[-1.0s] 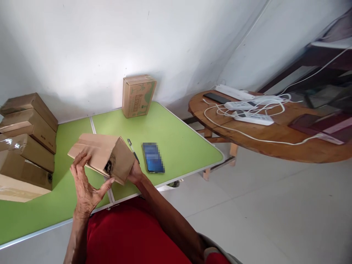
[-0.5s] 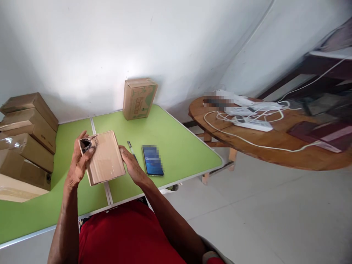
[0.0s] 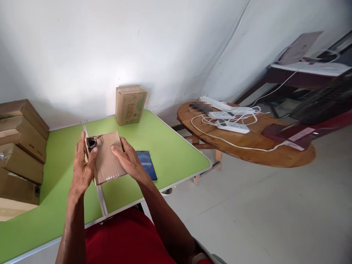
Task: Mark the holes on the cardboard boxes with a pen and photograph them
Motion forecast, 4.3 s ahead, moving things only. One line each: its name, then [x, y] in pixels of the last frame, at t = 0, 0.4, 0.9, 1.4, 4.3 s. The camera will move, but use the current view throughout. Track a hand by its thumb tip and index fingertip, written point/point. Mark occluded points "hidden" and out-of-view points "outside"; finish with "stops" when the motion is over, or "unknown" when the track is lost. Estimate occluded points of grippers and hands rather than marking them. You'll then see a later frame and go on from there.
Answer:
small cardboard box with corner hole: [106, 157] [115, 160] [113, 160] [108, 155] hidden
left hand: [96, 147]/[84, 130] [106, 151]/[95, 132] [104, 142]/[101, 131] [95, 144]/[91, 137] unknown
right hand: [111, 146]/[111, 144] [104, 143]/[118, 140] [104, 140]/[120, 134] [125, 146]/[126, 145] [106, 136]/[104, 137]

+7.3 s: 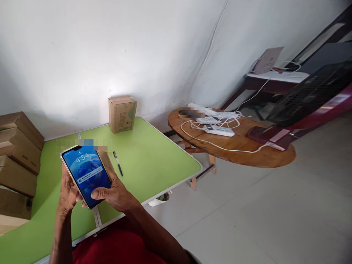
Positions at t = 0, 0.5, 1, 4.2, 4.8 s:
small cardboard box with corner hole: hidden hidden [86, 185] [130, 121] [130, 124]
smartphone: [88, 175] [104, 184] [108, 182] [136, 174] [136, 174]
right hand: [86, 199]/[83, 173] [106, 220]/[95, 179] [110, 210]/[101, 178] [125, 138]/[127, 137] [118, 147]/[120, 147]

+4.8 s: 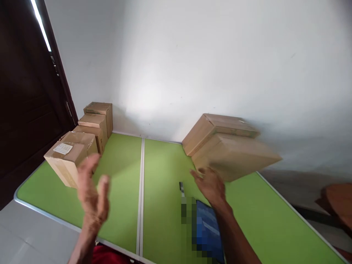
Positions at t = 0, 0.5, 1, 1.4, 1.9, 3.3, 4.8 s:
long cardboard box with white label: [66, 163] [86, 171] [117, 179] [142, 179] hidden [201, 220] [179, 234]
left hand: [104, 173]/[99, 156] [52, 182]/[69, 163] [122, 202]/[123, 187] [113, 192]/[116, 182] unknown
right hand: [190, 170]/[192, 172] [85, 185]/[94, 159] [139, 178]/[138, 172] [143, 195]/[169, 177] [154, 223]/[170, 196] [174, 175]/[175, 164] [148, 171]/[159, 171]

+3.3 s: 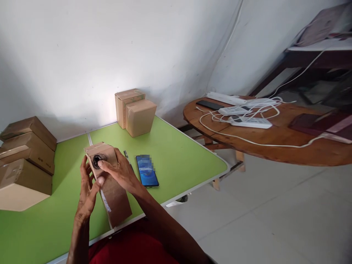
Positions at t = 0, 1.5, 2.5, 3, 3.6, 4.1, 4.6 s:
long cardboard box with white label: [109, 185] [103, 205] [94, 210] [91, 219] [97, 207] [99, 205] [98, 207]
pen: [127, 155] [127, 155] [125, 154] [121, 151] [113, 168] [110, 176] [120, 169]
left hand: [102, 174]/[86, 154] [82, 178]/[67, 160] [82, 182]/[70, 165] [83, 186]/[71, 169] [87, 180]/[70, 162] [92, 179]/[74, 163] [89, 181]/[73, 165]
right hand: [97, 162]/[102, 152] [81, 171]/[93, 165] [125, 165]/[125, 161] [114, 158]/[114, 161] [104, 164]/[101, 166] [94, 175]/[92, 174] [103, 168]/[104, 174]

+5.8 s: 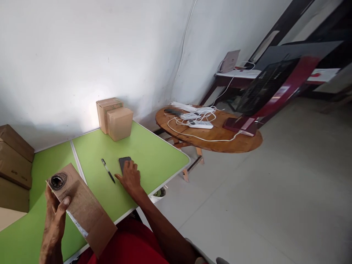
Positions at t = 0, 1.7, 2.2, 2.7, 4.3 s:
long cardboard box with white label: [83, 208] [84, 242] [62, 216] [58, 216] [126, 127]
smartphone: [125, 165] [67, 200] [84, 190] [99, 180] [98, 182]
left hand: [66, 193]/[54, 178] [68, 205]/[64, 190] [53, 200]/[44, 187] [44, 202]/[35, 195] [114, 130]/[120, 133]
right hand: [117, 175]/[123, 166] [63, 235]/[64, 199] [79, 210]/[77, 187] [93, 181]/[97, 179] [120, 143]/[138, 136]

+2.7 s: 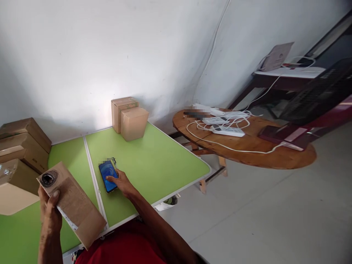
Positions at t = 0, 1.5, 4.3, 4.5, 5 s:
long cardboard box with white label: [71, 204] [142, 127] stops
taped cardboard box with torn corner: [18, 187] hidden [72, 185] [78, 187] [79, 187]
left hand: [59, 189]/[52, 181] [128, 128]/[133, 132] [55, 200]/[52, 185] [66, 201]/[49, 184] [71, 202]/[48, 181]
right hand: [103, 176]/[107, 175] [133, 142]/[153, 136] [88, 172]/[85, 161] [86, 179]/[83, 165] [89, 187]/[88, 163]

